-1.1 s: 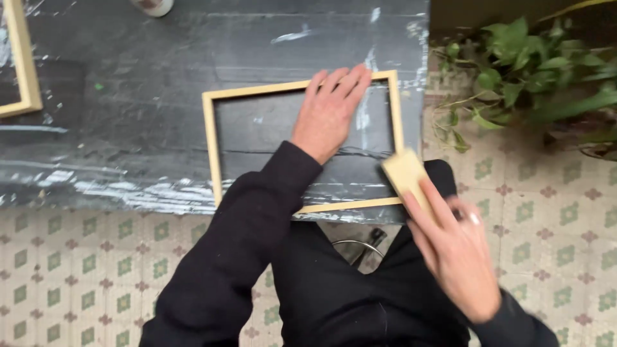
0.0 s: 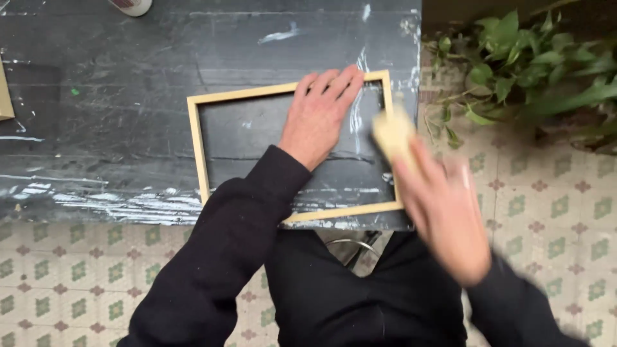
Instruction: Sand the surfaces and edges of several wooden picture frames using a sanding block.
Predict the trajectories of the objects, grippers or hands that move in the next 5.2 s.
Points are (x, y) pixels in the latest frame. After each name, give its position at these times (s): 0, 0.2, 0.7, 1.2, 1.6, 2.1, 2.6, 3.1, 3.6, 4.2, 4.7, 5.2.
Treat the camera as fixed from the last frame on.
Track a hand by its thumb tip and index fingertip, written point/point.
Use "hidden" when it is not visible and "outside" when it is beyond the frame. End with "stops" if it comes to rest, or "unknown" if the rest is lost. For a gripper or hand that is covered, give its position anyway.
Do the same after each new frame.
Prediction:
light wooden picture frame: (295, 148) (298, 151) (301, 164) (298, 164) (310, 130) (317, 135) (295, 128) (294, 142) (355, 114) (403, 139) (399, 141) (391, 128)
wooden sanding block: (407, 154) (405, 151) (402, 117) (431, 84) (501, 194) (501, 225) (485, 226) (469, 219) (402, 192) (366, 165) (375, 172) (379, 206)
left hand: (339, 109)/(360, 72) (336, 113)/(356, 77) (336, 122)/(358, 83) (329, 124)/(348, 78) (234, 195)/(211, 200) (298, 189)/(305, 207) (272, 199)/(270, 208) (287, 204)/(272, 195) (321, 211)/(297, 197) (316, 213)/(298, 196) (319, 212)/(306, 193) (323, 209)/(306, 193)
right hand: (408, 197)/(400, 162) (404, 187)/(395, 153) (401, 174)/(395, 137) (427, 126)/(432, 88) (531, 180)/(510, 150) (527, 216)/(509, 171) (508, 226)/(492, 181) (486, 221)/(478, 179) (404, 221)/(400, 188) (375, 202)/(358, 176) (379, 209)/(360, 188) (382, 221)/(358, 194)

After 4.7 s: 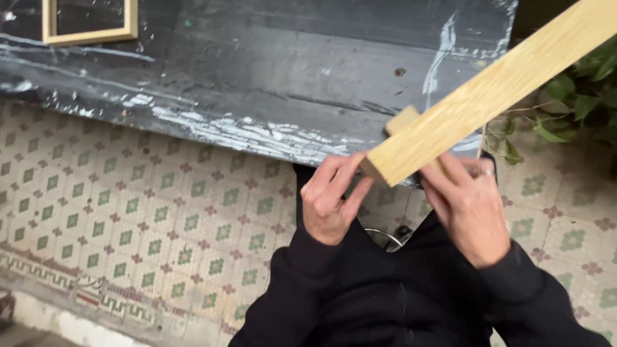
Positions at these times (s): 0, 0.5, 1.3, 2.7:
light wooden picture frame: (463, 108) (457, 95) (455, 92) (441, 106)
wooden sanding block: (426, 152) (424, 187) (407, 184) (468, 140)
left hand: (367, 175)/(360, 149) (371, 172)/(360, 150) (371, 170)/(360, 152) (367, 181)/(364, 169)
right hand: (423, 192)/(408, 164) (424, 205)/(406, 169) (408, 208)/(395, 172) (460, 167)/(445, 130)

